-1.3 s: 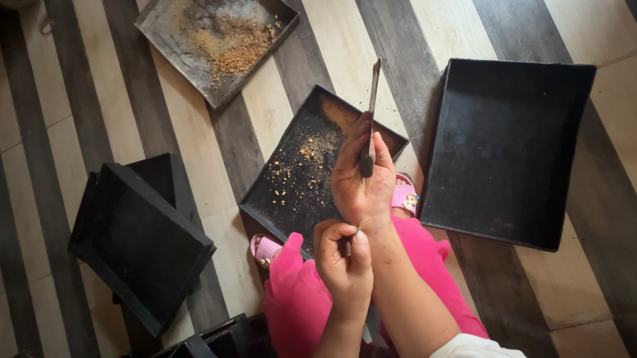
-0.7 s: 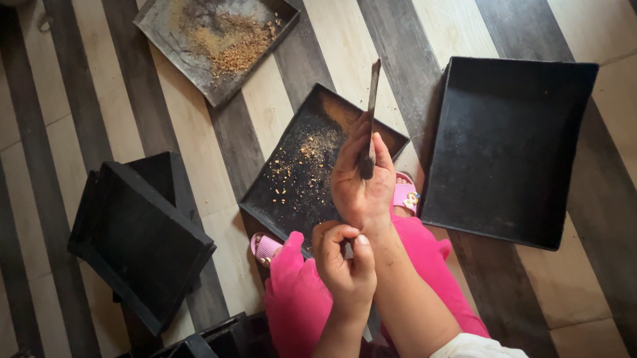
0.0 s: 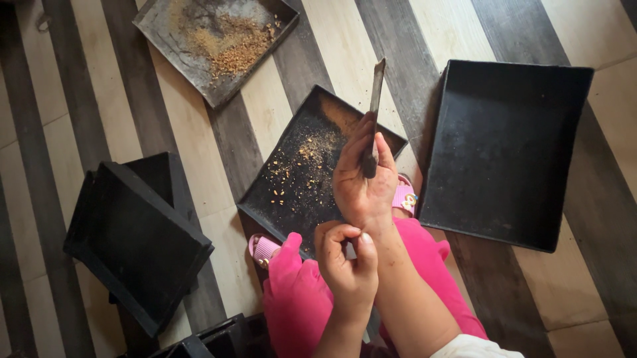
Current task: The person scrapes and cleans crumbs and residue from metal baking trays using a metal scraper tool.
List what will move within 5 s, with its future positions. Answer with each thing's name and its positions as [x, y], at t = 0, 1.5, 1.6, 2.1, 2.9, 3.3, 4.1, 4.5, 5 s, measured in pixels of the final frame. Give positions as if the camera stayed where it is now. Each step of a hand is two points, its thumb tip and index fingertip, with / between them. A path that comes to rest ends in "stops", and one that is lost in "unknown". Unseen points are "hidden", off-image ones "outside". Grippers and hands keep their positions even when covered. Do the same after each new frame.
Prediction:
metal scraper with wooden handle: [374, 117] [376, 119] [377, 119] [378, 119] [370, 120] [378, 125] [425, 148] [511, 192] [498, 201]
left hand: [364, 237]/[356, 232] [361, 234]/[355, 231] [362, 234]/[355, 231] [382, 253]/[366, 240] [336, 242]/[334, 246] [310, 210]/[302, 219] [271, 206]/[265, 210] [275, 193]/[270, 199] [287, 199]/[280, 205]
right hand: [380, 134]/[374, 118] [382, 136]/[376, 121] [383, 136]/[377, 121] [384, 134]/[378, 120] [380, 138]/[373, 134] [390, 146]/[380, 139] [435, 163]/[429, 152] [510, 218]/[518, 205] [489, 227]/[496, 211]

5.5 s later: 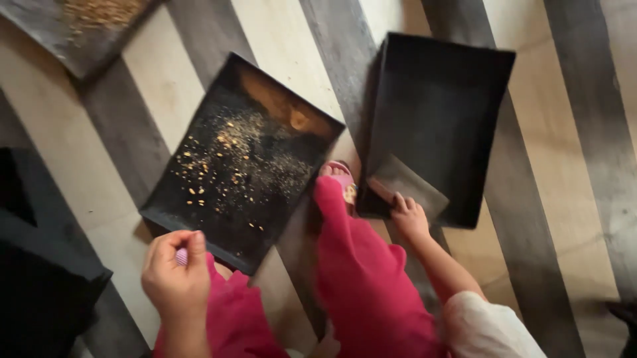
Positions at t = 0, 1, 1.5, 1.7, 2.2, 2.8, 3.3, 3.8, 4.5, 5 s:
metal scraper with wooden handle: [408, 190] [374, 160] [289, 141] [287, 149] [395, 131] [466, 129] [256, 251] [208, 294] [164, 254] [208, 196]
empty black baking tray: [436, 131] [419, 150] [359, 169] [362, 171] [341, 152] [244, 180] [191, 265] [184, 261] [186, 278] [170, 283]
left hand: [199, 233]/[189, 238] [268, 227]/[267, 220] [354, 228]/[308, 186] [350, 225]/[296, 192] [329, 206]/[282, 189] [201, 288]/[157, 265] [160, 339]/[91, 333] [153, 322]/[87, 314] [152, 321]/[89, 316] [162, 339]/[94, 324]
right hand: [396, 218]/[395, 214] [383, 190]/[393, 184] [297, 180]/[305, 169] [292, 190]/[299, 170] [428, 144]/[431, 114] [496, 161]/[502, 129] [287, 275]/[283, 244] [248, 301]/[214, 294] [217, 269]/[180, 258] [230, 218]/[211, 197]

